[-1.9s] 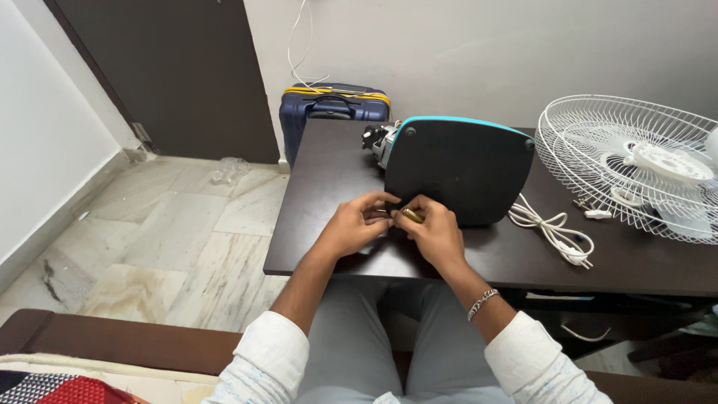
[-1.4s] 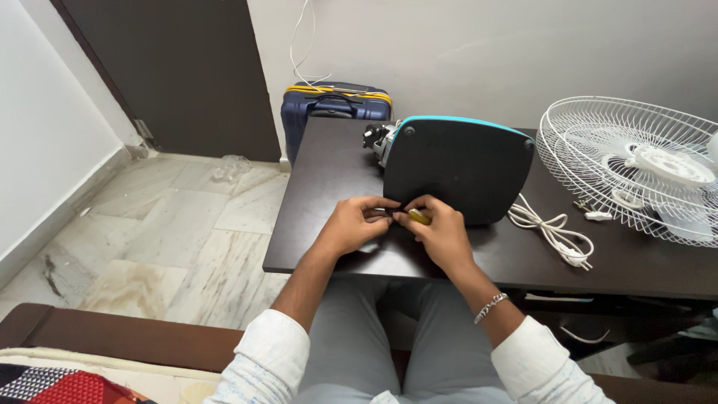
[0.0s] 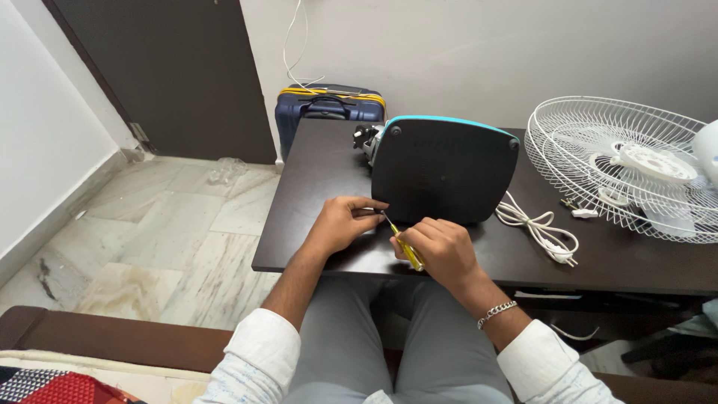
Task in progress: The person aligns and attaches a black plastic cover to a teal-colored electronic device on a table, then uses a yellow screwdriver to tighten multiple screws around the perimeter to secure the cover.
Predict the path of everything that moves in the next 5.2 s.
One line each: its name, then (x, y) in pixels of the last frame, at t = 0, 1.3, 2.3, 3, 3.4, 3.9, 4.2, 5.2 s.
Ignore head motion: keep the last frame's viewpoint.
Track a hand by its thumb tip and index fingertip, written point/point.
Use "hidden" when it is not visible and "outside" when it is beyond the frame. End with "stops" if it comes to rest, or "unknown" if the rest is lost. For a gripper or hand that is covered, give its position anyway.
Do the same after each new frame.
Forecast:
yellow screwdriver: (406, 247) (404, 245) (388, 239) (386, 233) stops
right hand: (392, 238)/(410, 243) (397, 242)/(392, 233) (391, 257)/(366, 259) (388, 263)/(374, 261) (391, 261)/(378, 260) (391, 261)/(377, 258) stops

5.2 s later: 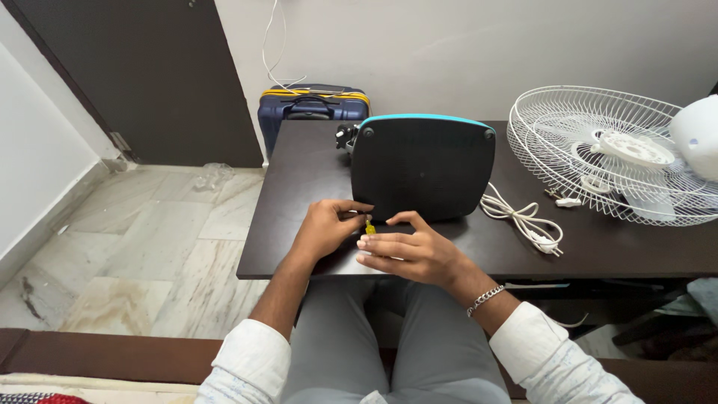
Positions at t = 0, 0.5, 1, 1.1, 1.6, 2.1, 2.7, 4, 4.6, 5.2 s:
right hand: (372, 262)/(359, 261) (372, 261)/(358, 258) (373, 261)/(358, 261) (372, 262)/(360, 260) (374, 258)/(358, 254) (372, 262)/(355, 262) (377, 250)/(360, 245) (372, 255)/(360, 260) (373, 255)/(356, 248) (373, 255)/(364, 243)

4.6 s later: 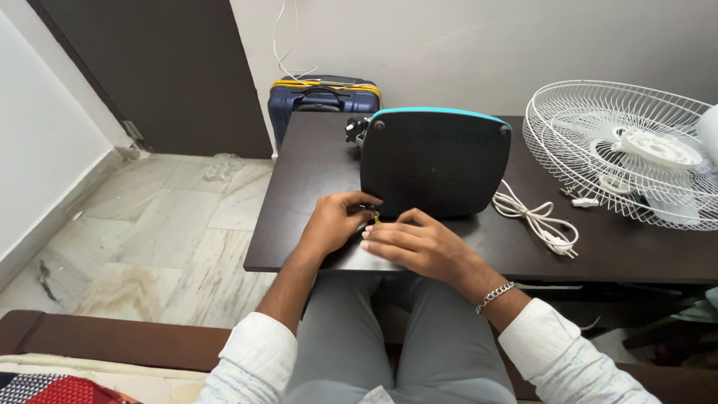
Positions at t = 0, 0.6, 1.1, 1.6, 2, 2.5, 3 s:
yellow screwdriver: (377, 224) (381, 232) (384, 238) (377, 227) (380, 227) stops
right hand: (380, 251)/(363, 244) (380, 251)/(371, 239) (388, 252)/(368, 248) (386, 254)/(366, 255) (386, 249)/(383, 246) (379, 254)/(392, 240) (378, 255)/(382, 244)

